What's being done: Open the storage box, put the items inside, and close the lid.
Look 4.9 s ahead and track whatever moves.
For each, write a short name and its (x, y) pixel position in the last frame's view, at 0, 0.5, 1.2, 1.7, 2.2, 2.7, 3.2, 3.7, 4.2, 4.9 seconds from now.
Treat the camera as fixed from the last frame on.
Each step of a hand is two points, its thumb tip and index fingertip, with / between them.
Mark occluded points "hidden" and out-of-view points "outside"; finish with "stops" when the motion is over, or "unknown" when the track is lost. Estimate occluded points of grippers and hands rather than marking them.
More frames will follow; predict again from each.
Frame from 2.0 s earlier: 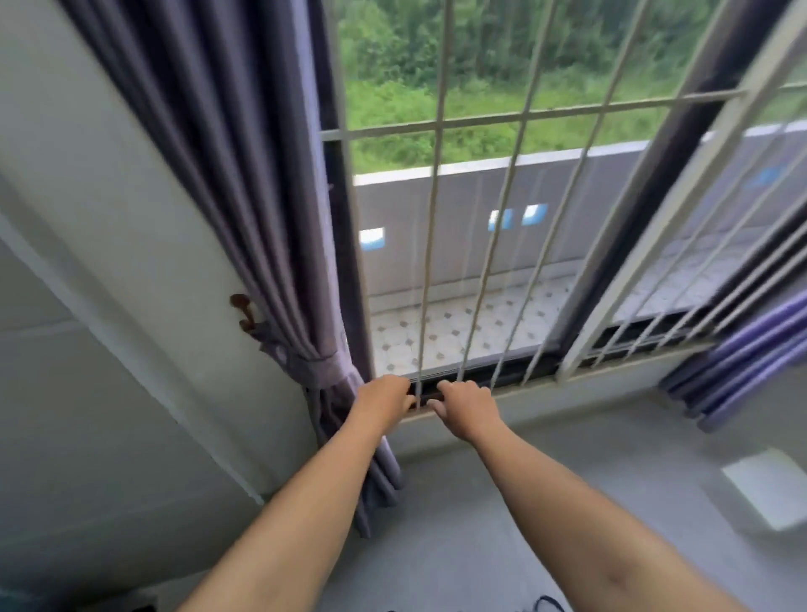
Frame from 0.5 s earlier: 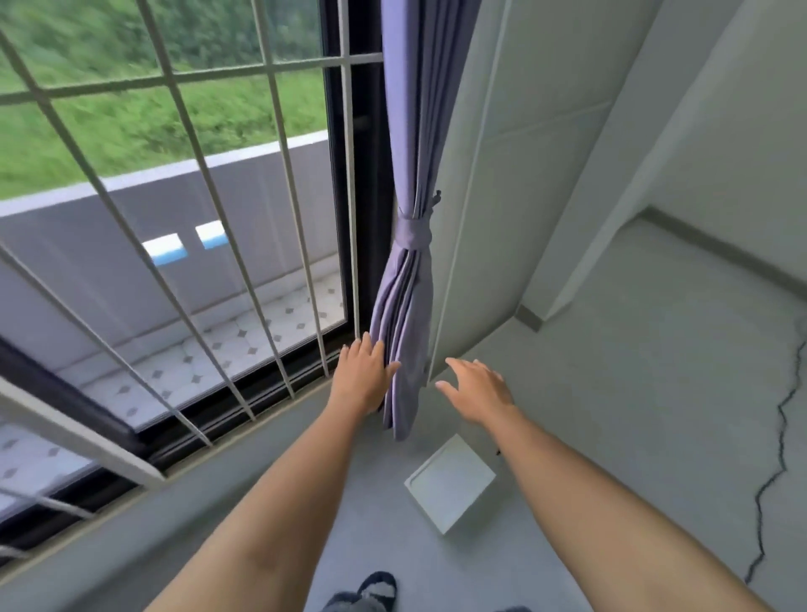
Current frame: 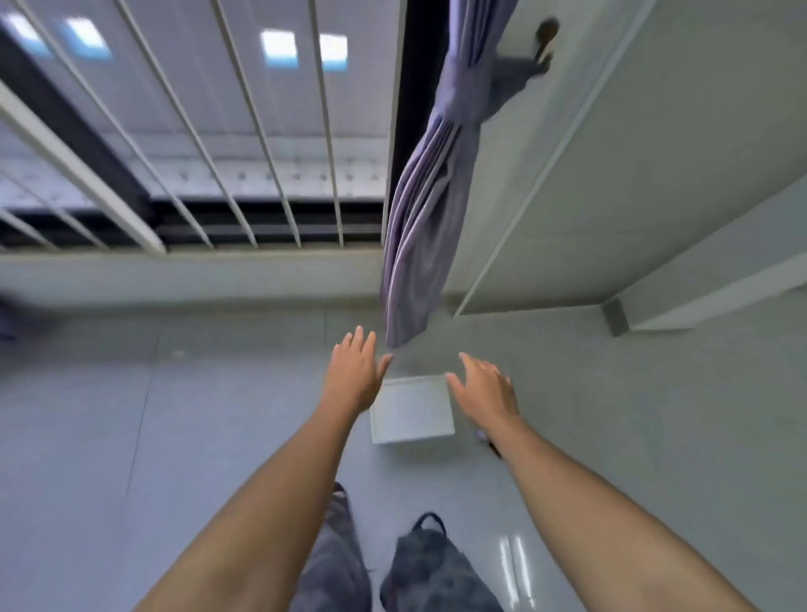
white plastic lid: (412, 409) (412, 409) (410, 410) (412, 413) (413, 411) (342, 409) (307, 447) (319, 443) stops
left hand: (389, 354)/(370, 331) (393, 408)/(378, 389) (382, 395)/(377, 379) (374, 409)/(375, 400) (373, 407)/(373, 397) (296, 416)/(291, 404) (278, 453)/(257, 458) (292, 431)/(267, 430) (436, 376)/(434, 362) (491, 428)/(484, 417)
right hand: (450, 371)/(465, 351) (434, 405)/(442, 387) (435, 393)/(441, 376) (447, 401)/(449, 386) (448, 398)/(448, 382) (369, 382)/(366, 369) (323, 418)/(323, 411) (327, 424)/(322, 407) (470, 392)/(466, 391) (503, 426)/(519, 426)

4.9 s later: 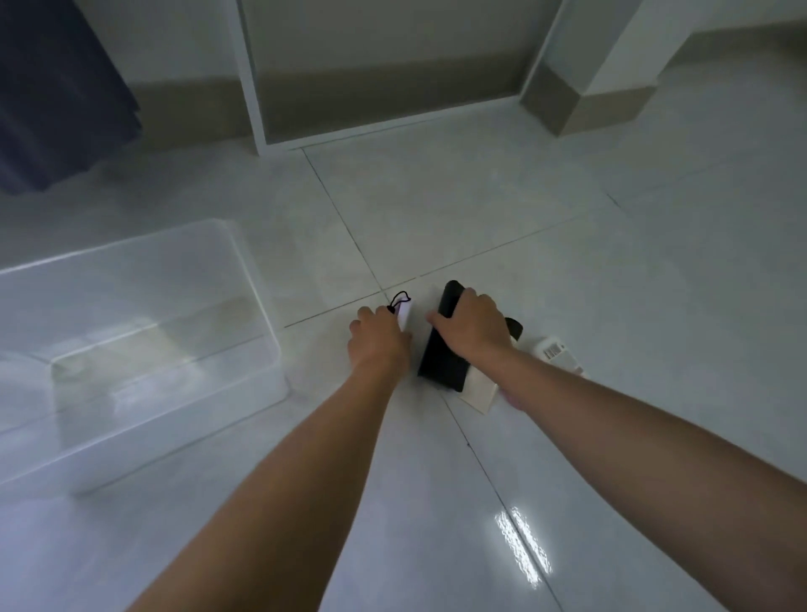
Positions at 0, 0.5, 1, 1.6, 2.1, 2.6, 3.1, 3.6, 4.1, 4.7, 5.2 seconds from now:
small lavender handheld fan with black strap: (400, 318) (407, 250) (86, 309) (145, 368) (160, 365) (173, 356) (173, 353) (177, 351) (177, 348) stops
black glasses case: (448, 341) (426, 297) (184, 261) (219, 339) (220, 354) (217, 350) (219, 348) (234, 341) stops
beige tube with black cap: (484, 381) (484, 381) (484, 381) (484, 381) (484, 381) (484, 381) (484, 381) (484, 381) (484, 381) (498, 356) (437, 195)
white bottle with red cap: (560, 358) (560, 358) (560, 358) (560, 358) (560, 358) (560, 358) (560, 358) (560, 358) (560, 358) (557, 361) (470, 227)
left hand: (405, 327)/(382, 314) (405, 273)/(380, 253) (82, 336)/(89, 287) (150, 385)/(166, 352) (131, 372)/(178, 331) (184, 368)/(160, 384) (192, 354)/(175, 378) (185, 348)/(161, 375) (402, 212)/(388, 215) (498, 390)/(475, 338) (402, 231)/(406, 200)
right hand: (430, 311)/(464, 301) (407, 263)/(433, 257) (125, 226)/(184, 222) (176, 328)/(227, 303) (213, 320)/(203, 270) (228, 374)/(210, 292) (242, 379)/(226, 324) (175, 362)/(184, 312) (504, 263)/(516, 244) (547, 367)/(551, 335) (449, 220)/(502, 160)

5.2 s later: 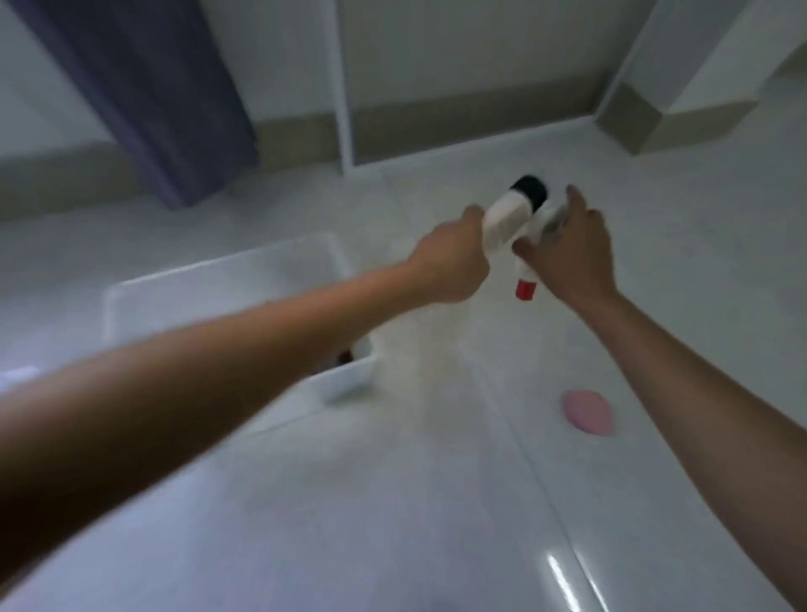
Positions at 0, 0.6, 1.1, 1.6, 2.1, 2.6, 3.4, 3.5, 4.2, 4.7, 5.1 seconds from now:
beige tube with black cap: (507, 217) (171, 319) (184, 301) (204, 358) (200, 361) (201, 362) (204, 361) (204, 361) (205, 388) stops
white bottle with red cap: (537, 246) (235, 295) (214, 331) (235, 343) (241, 349) (240, 352) (243, 360) (243, 360) (247, 372) stops
left hand: (474, 249)/(478, 221) (186, 319)/(173, 316) (209, 295)/(202, 295) (192, 361)/(228, 326) (205, 381)/(234, 354) (206, 393)/(222, 357) (233, 402)/(223, 366) (236, 403)/(224, 366) (246, 401)/(250, 333) (300, 300)/(302, 267) (403, 380)/(414, 332)
right hand: (516, 239)/(571, 184) (231, 284)/(270, 285) (216, 315)/(212, 314) (239, 361)/(237, 344) (265, 364)/(234, 351) (245, 397)/(241, 396) (262, 395)/(254, 395) (267, 396)/(258, 393) (289, 388)/(257, 331) (392, 246)/(386, 235) (542, 399)/(572, 368)

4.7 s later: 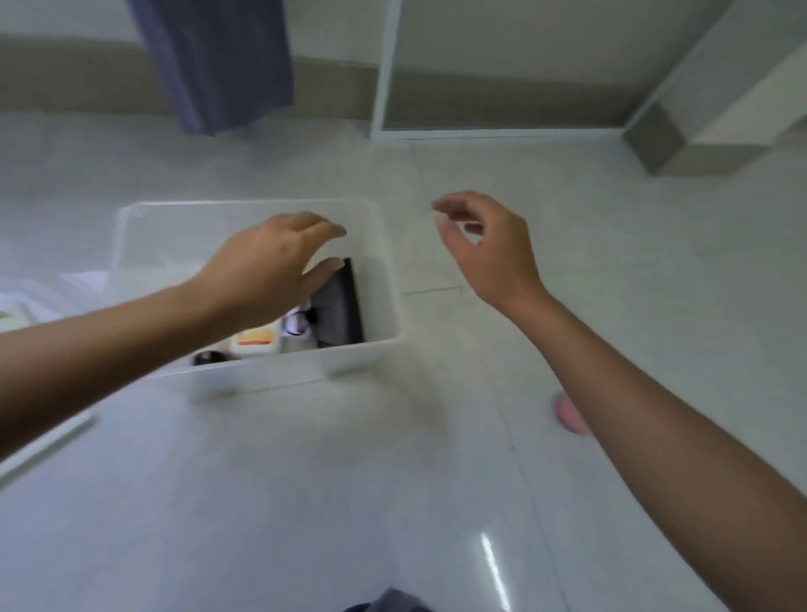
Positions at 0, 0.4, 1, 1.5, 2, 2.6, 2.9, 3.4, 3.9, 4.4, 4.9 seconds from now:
white plastic lid: (32, 448) (32, 448) (32, 448) (32, 448) (32, 448) (32, 448) outside outside (15, 181) (243, 259) (256, 279)
round pink tin: (574, 413) (574, 413) (509, 278) (264, 256) (207, 288) (199, 291) (199, 291) (199, 291) (199, 291) hidden hidden
left hand: (339, 258)/(343, 225) (427, 359)/(441, 313) (356, 282)/(354, 219) (136, 234)/(154, 183) (130, 236)/(153, 186) outside outside outside outside (124, 256)/(96, 287) (92, 306)/(100, 309)
right hand: (442, 220)/(436, 207) (544, 400)/(577, 374) (495, 273)/(529, 248) (250, 277)/(269, 209) (195, 306)/(211, 267) (26, 171)/(28, 160) outside outside (173, 177)/(206, 174) (350, 265)/(360, 237) (346, 304)/(386, 255)

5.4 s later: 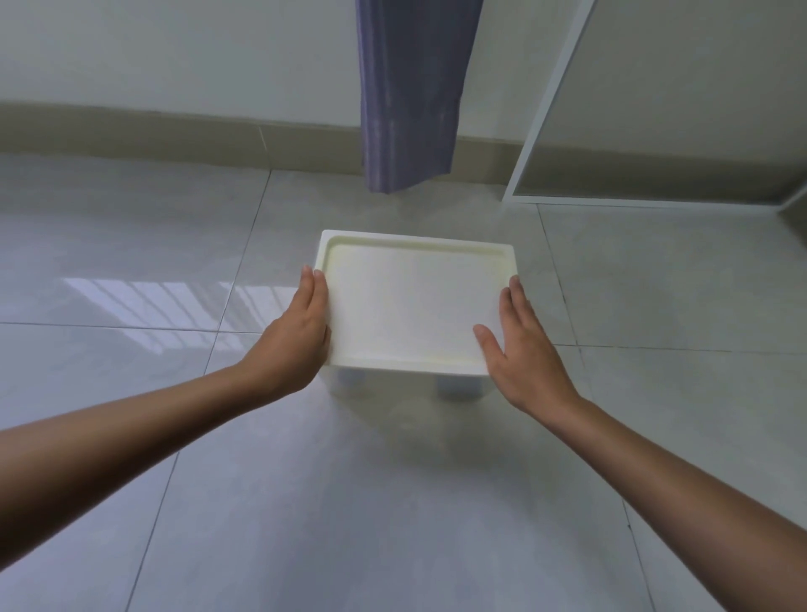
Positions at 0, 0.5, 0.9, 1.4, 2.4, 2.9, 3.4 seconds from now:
white plastic lid: (416, 302) (416, 301) (415, 300) (422, 298) (480, 185) (473, 167) (472, 164)
clear plastic storage box: (414, 385) (414, 385) (414, 385) (437, 331) (472, 252) (467, 233) (465, 229)
left hand: (316, 322)/(314, 269) (347, 288)/(337, 242) (355, 276)/(333, 236) (373, 372)/(374, 315) (445, 238)/(441, 195) (440, 213)/(441, 171) (438, 209)/(440, 167)
right hand: (479, 323)/(507, 284) (483, 294)/(506, 252) (479, 284)/(505, 253) (432, 355)/(448, 289) (509, 213)/(565, 191) (506, 191)/(557, 172) (504, 186)/(553, 167)

